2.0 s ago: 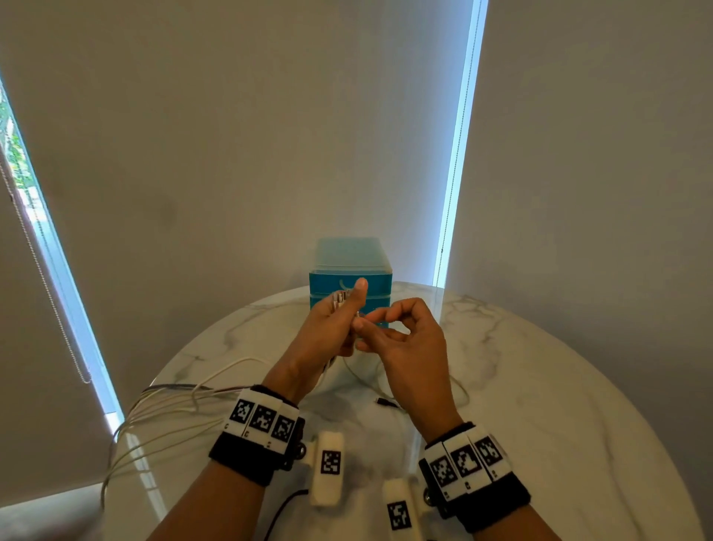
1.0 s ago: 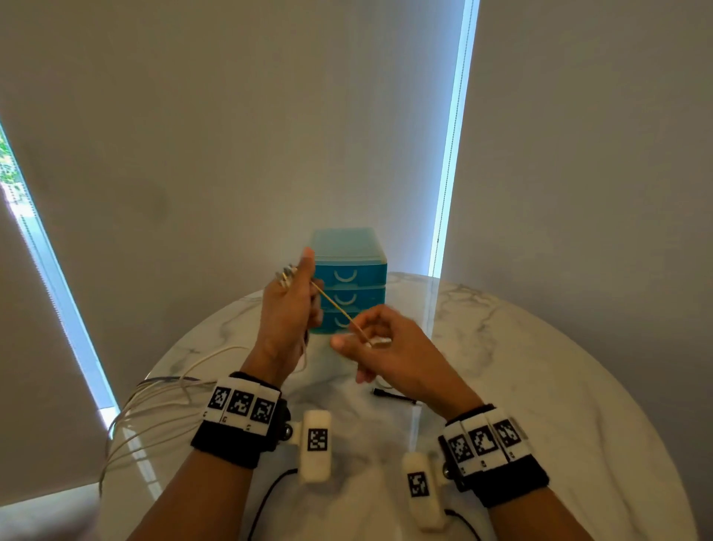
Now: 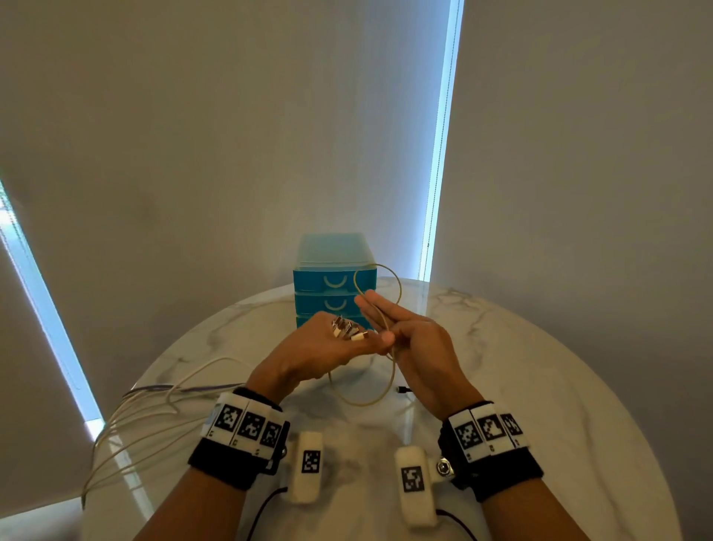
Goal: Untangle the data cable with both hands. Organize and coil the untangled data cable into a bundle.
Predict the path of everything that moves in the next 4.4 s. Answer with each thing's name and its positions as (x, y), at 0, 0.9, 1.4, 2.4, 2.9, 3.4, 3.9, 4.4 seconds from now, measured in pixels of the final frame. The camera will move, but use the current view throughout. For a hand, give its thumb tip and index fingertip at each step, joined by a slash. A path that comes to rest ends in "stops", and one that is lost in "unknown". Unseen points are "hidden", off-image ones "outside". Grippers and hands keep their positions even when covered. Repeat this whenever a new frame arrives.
bundle of mostly white data cables: (351, 335) (289, 312) (246, 300) (299, 308) (332, 328) (329, 324) (333, 326) (349, 330)
left hand: (389, 332)/(379, 341) (300, 288)/(292, 301) (246, 270)/(248, 281) (340, 307)/(321, 307) (355, 335)/(345, 326) (362, 334)/(363, 316) (358, 340)/(356, 324) (367, 360)/(350, 299)
right hand: (395, 330)/(373, 298) (387, 320)/(351, 349) (440, 328)/(428, 319) (371, 317)/(361, 315) (349, 322)/(352, 312) (373, 309)/(360, 284) (347, 326)/(338, 282) (336, 327)/(344, 312)

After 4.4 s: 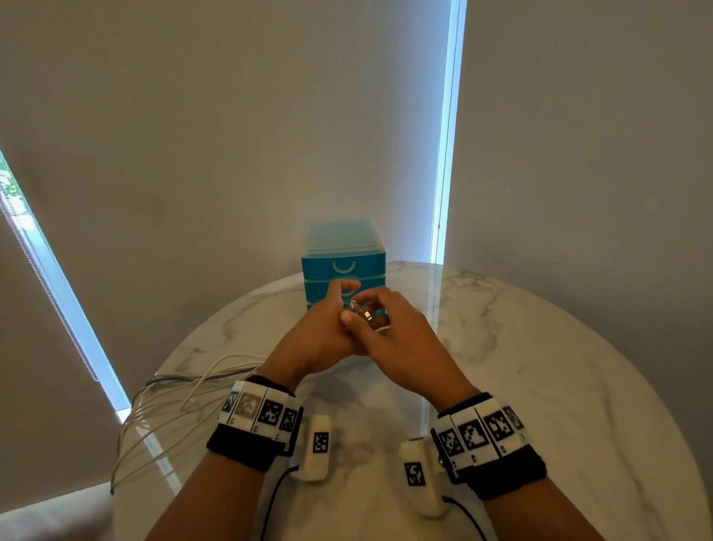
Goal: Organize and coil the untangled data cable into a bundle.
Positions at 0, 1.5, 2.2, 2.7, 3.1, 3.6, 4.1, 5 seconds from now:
bundle of mostly white data cables: (359, 315) (375, 324) (386, 308) (391, 334) (405, 327) (407, 320) (407, 326) (395, 331)
left hand: (378, 343)/(359, 284) (396, 365)/(377, 257) (382, 295)/(382, 331) (362, 270)/(373, 276) (422, 279)/(428, 275) (410, 293)/(430, 276) (455, 258)/(471, 283) (393, 309)/(370, 352)
right hand: (345, 312)/(353, 297) (378, 304)/(377, 306) (345, 329)/(339, 322) (396, 287)/(380, 323) (382, 293)/(397, 334) (375, 283)/(359, 306) (381, 305)/(392, 329) (433, 286)/(445, 311)

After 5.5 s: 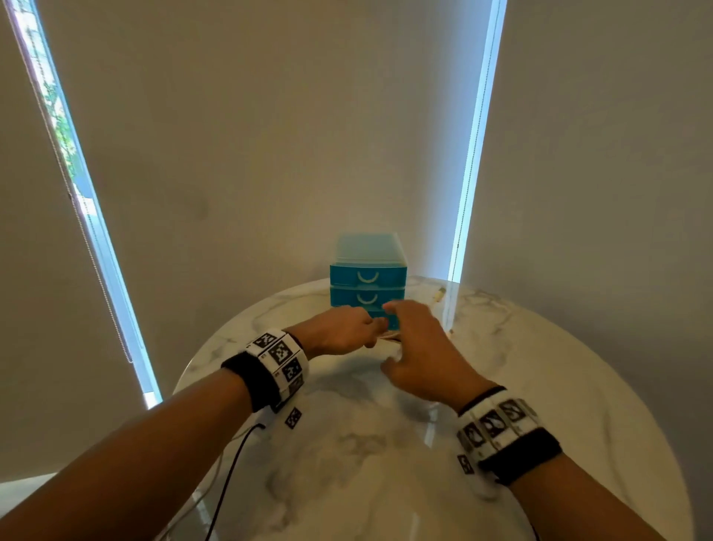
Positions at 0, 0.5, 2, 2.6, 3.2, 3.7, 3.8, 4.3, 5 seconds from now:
bundle of mostly white data cables: (384, 334) (387, 331) (361, 345) (354, 324) (351, 298) (324, 300) (326, 274) (335, 304) (320, 323)
left hand: (386, 318)/(371, 349) (369, 316)/(350, 349) (349, 336)/(339, 350) (324, 323)/(310, 343) (334, 296)/(321, 322) (285, 293)/(271, 310) (276, 277)/(268, 280) (277, 327)/(268, 340) (305, 324)/(303, 334)
right hand: (380, 363)/(381, 321) (402, 325)/(418, 345) (344, 365)/(369, 350) (371, 327)/(390, 329) (375, 292)/(388, 299) (361, 292)/(388, 319) (367, 277)/(377, 292) (396, 281)/(421, 294) (323, 335)/(333, 343)

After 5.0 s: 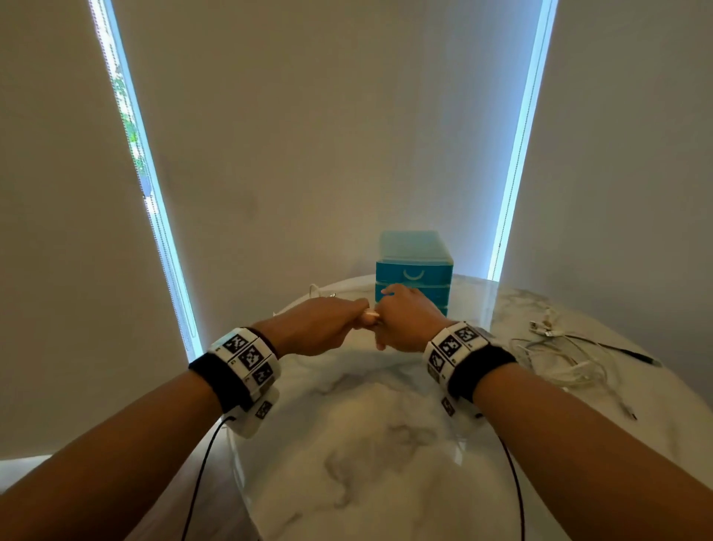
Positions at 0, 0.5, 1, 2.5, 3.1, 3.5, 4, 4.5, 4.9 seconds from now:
bundle of mostly white data cables: (371, 318) (351, 279) (361, 263) (397, 285) (392, 261) (396, 254) (389, 267) (392, 276) (403, 270)
left hand: (357, 319)/(356, 328) (340, 296)/(336, 288) (314, 267)/(287, 300) (305, 264)/(303, 307) (369, 235)/(357, 286) (348, 275)/(336, 306) (311, 265)/(323, 301) (313, 305)/(274, 340) (284, 346)/(274, 321)
right hand: (374, 330)/(383, 338) (368, 273)/(399, 293) (394, 242)/(427, 270) (419, 262)/(430, 283) (431, 220)/(448, 255) (455, 212)/(469, 229) (461, 225)/(472, 249) (424, 235)/(437, 254) (432, 227)/(444, 246)

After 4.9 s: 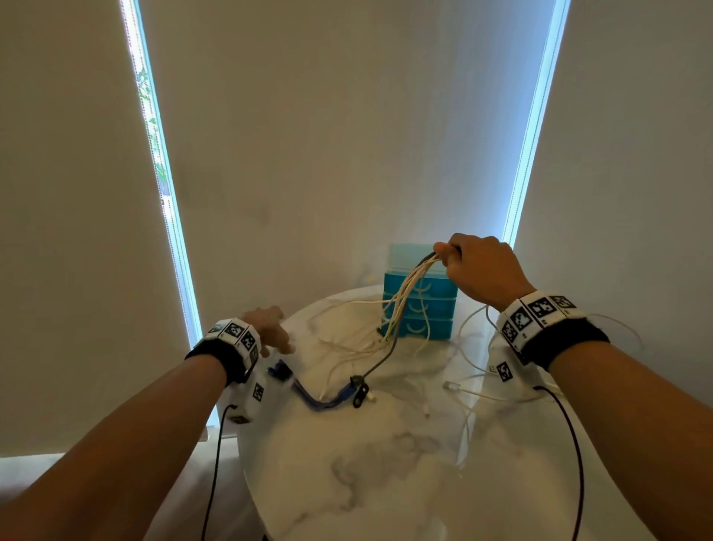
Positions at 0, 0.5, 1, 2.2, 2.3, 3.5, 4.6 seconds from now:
bundle of mostly white data cables: (412, 281) (405, 261) (353, 259) (399, 288) (399, 289) (429, 334) (443, 313)
left hand: (293, 350)/(284, 326) (428, 283)/(427, 295) (308, 226)/(284, 243) (390, 270)/(365, 294) (381, 263)/(354, 285) (470, 282)/(456, 324) (449, 264)/(416, 307)
right hand: (441, 241)/(452, 260) (422, 228)/(430, 244) (393, 282)/(422, 317) (395, 314)/(406, 313) (387, 318)/(406, 321) (430, 335)/(420, 338) (471, 319)/(469, 309)

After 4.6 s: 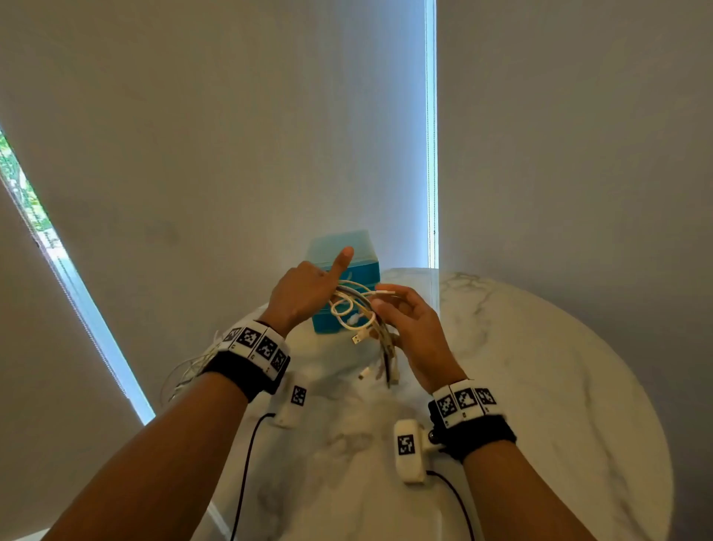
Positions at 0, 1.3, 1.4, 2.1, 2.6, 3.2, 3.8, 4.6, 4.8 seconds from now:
bundle of mostly white data cables: (354, 303) (323, 288) (327, 292) (323, 303) (343, 302) (343, 311) (341, 316) (398, 333) (393, 322)
left hand: (349, 251)/(330, 303) (297, 240)/(302, 281) (306, 245)/(304, 286) (309, 244)/(298, 291) (344, 252)/(331, 299) (338, 278)/(305, 303) (323, 276)/(298, 309) (408, 296)/(396, 341) (402, 300)/(397, 333)
right hand: (380, 303)/(379, 293) (374, 296)/(383, 269) (347, 306)/(347, 286) (349, 324)/(354, 309) (325, 323)/(364, 296) (371, 342)/(365, 349) (357, 331)/(352, 356) (410, 309)/(400, 341) (431, 285)/(416, 309)

